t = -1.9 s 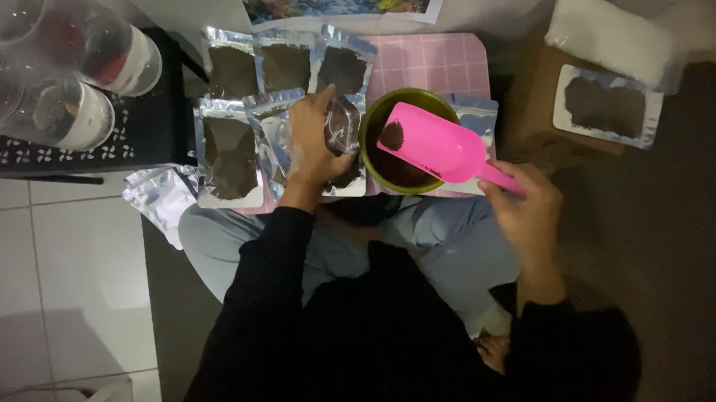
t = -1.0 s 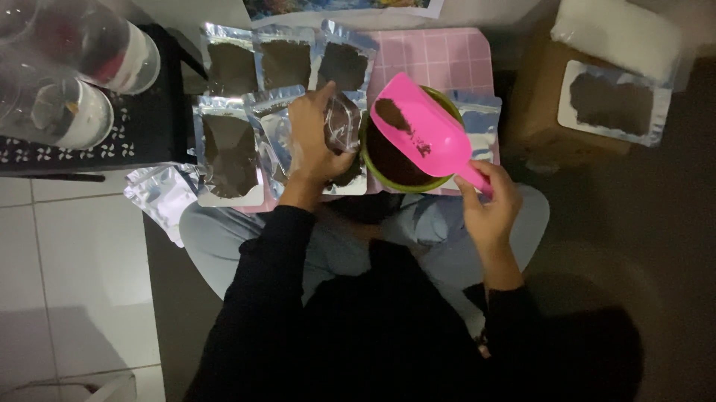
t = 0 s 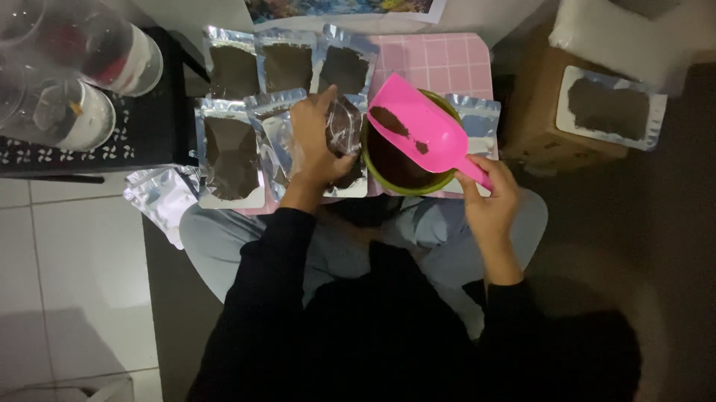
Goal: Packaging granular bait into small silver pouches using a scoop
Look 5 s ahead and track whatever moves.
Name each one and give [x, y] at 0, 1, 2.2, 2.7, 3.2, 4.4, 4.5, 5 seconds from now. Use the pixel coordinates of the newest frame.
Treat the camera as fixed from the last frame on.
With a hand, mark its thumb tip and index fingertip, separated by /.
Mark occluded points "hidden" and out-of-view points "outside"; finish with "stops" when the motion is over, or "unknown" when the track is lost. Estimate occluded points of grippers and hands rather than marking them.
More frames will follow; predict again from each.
pink plastic scoop: [424, 128] [426, 124] [410, 126] stops
right hand: [453, 171]/[467, 158] [457, 168]/[471, 155] [467, 152]/[474, 143] stops

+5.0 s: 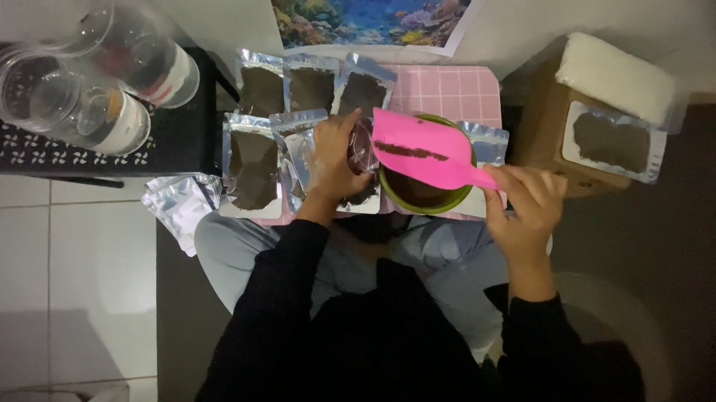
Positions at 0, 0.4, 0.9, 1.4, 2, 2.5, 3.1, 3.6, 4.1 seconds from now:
pink plastic scoop: [427, 152] [426, 153] [422, 155] [418, 154] [418, 155] [454, 144] [466, 177] [437, 172] [448, 176]
right hand: [478, 177]/[483, 169] [481, 176]/[485, 170] [480, 177]/[482, 173] [482, 179]/[478, 176] [481, 178]/[477, 177] [499, 182]/[515, 169] [513, 196]/[513, 179] [476, 196]/[481, 182] [488, 209]/[497, 193]

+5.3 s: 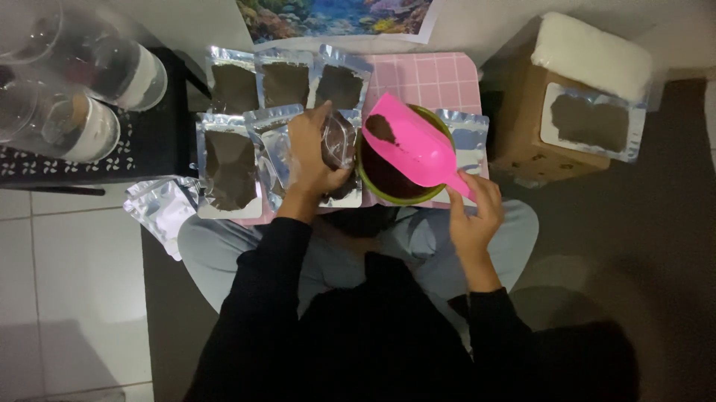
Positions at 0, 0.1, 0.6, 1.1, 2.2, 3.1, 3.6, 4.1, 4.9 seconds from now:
pink plastic scoop: [415, 144] [415, 143] [418, 139] [416, 139] [397, 142] stops
right hand: [446, 184]/[459, 171] [448, 183]/[460, 172] [454, 184]/[460, 167] [450, 185]/[457, 169] [456, 172]/[453, 160] [462, 169]/[454, 158] [463, 166]/[455, 155] [459, 168]/[450, 159] [464, 165]/[451, 158]

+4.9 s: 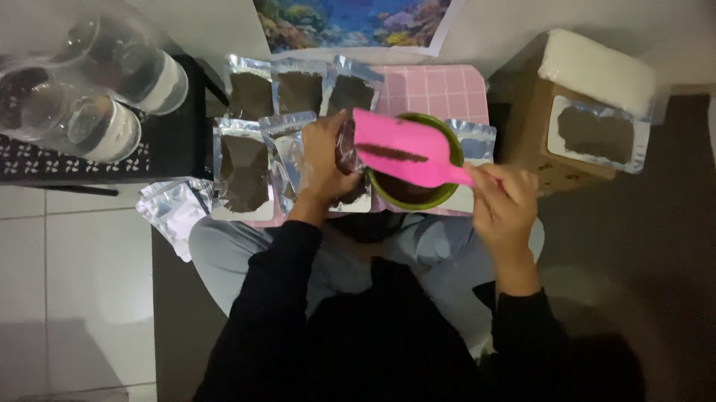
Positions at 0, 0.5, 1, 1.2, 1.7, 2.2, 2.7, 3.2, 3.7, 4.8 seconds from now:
pink plastic scoop: [407, 151] [404, 152] [407, 150] [406, 151] [405, 153] [409, 148] [397, 152] [400, 152] [455, 142] [431, 166]
silver pouch with clear front: [346, 146] [344, 148] [347, 146] [346, 146] [346, 148] [349, 149] [347, 153] [348, 152] [350, 147] [309, 128]
left hand: [359, 174]/[354, 123] [364, 175]/[348, 111] [362, 176]/[347, 114] [364, 177]/[348, 112] [362, 180]/[350, 112] [364, 176]/[351, 115] [367, 173]/[348, 110] [369, 173]/[347, 109] [362, 175]/[346, 111] [343, 138]/[299, 93]
right hand: [474, 175]/[462, 167] [469, 178]/[458, 169] [476, 177]/[461, 170] [475, 175]/[460, 168] [477, 177]/[459, 173] [480, 178]/[463, 177] [475, 178]/[451, 179] [477, 182]/[452, 177] [500, 185]/[510, 163] [340, 222]/[363, 151]

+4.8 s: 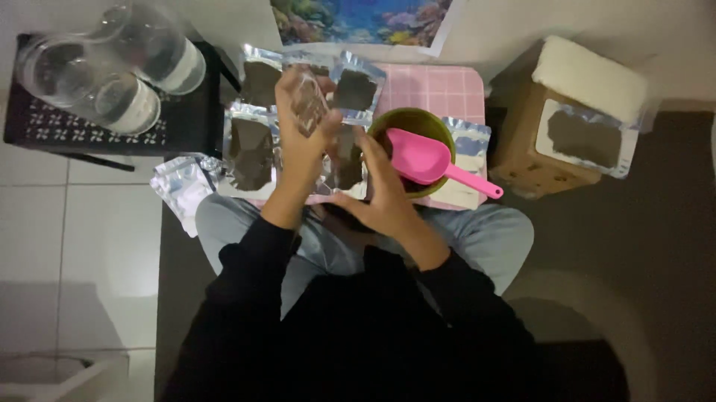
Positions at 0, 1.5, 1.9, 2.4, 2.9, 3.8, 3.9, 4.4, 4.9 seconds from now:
silver pouch with clear front: [309, 103] [332, 110] [330, 116] [320, 117] [309, 125] [345, 133] [345, 132] [337, 120] [350, 122]
left hand: [339, 115]/[303, 70] [299, 118]/[310, 115] [292, 111]/[307, 115] [335, 122]/[275, 78] [342, 135]/[290, 83] [367, 146]/[331, 87] [366, 148]/[324, 89] [357, 139]/[328, 81] [372, 151]/[327, 93]
right hand: [332, 196]/[359, 132] [355, 127]/[357, 151] [350, 131]/[361, 156] [343, 139]/[354, 158] [350, 157]/[357, 132] [454, 190]/[457, 173] [456, 190]/[462, 177] [454, 200]/[463, 188] [445, 195]/[459, 187]

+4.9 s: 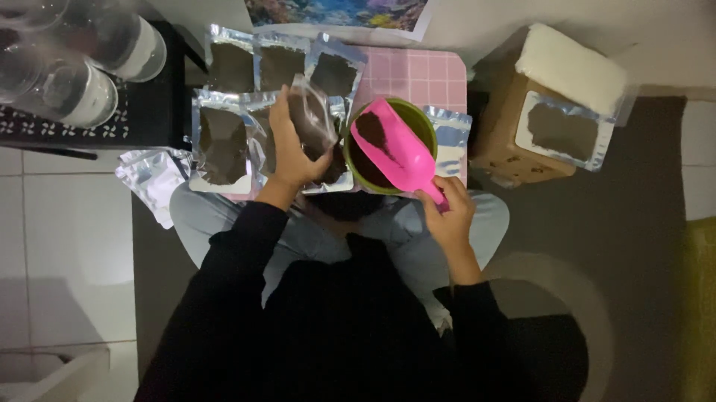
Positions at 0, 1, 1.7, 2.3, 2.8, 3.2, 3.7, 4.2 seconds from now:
pink plastic scoop: [398, 151] [427, 138] [420, 131] stops
silver pouch with clear front: [312, 118] [325, 132] [331, 133] stops
left hand: [338, 147]/[284, 87] [324, 161]/[318, 106] [326, 151]/[318, 105] [327, 152]/[322, 104] stops
right hand: [415, 190]/[429, 181] [462, 174]/[474, 160] [463, 159]/[472, 147] [462, 153]/[468, 142] [461, 157]/[468, 144] [468, 159]/[470, 140] [461, 157]/[470, 143] [462, 158]/[470, 143]

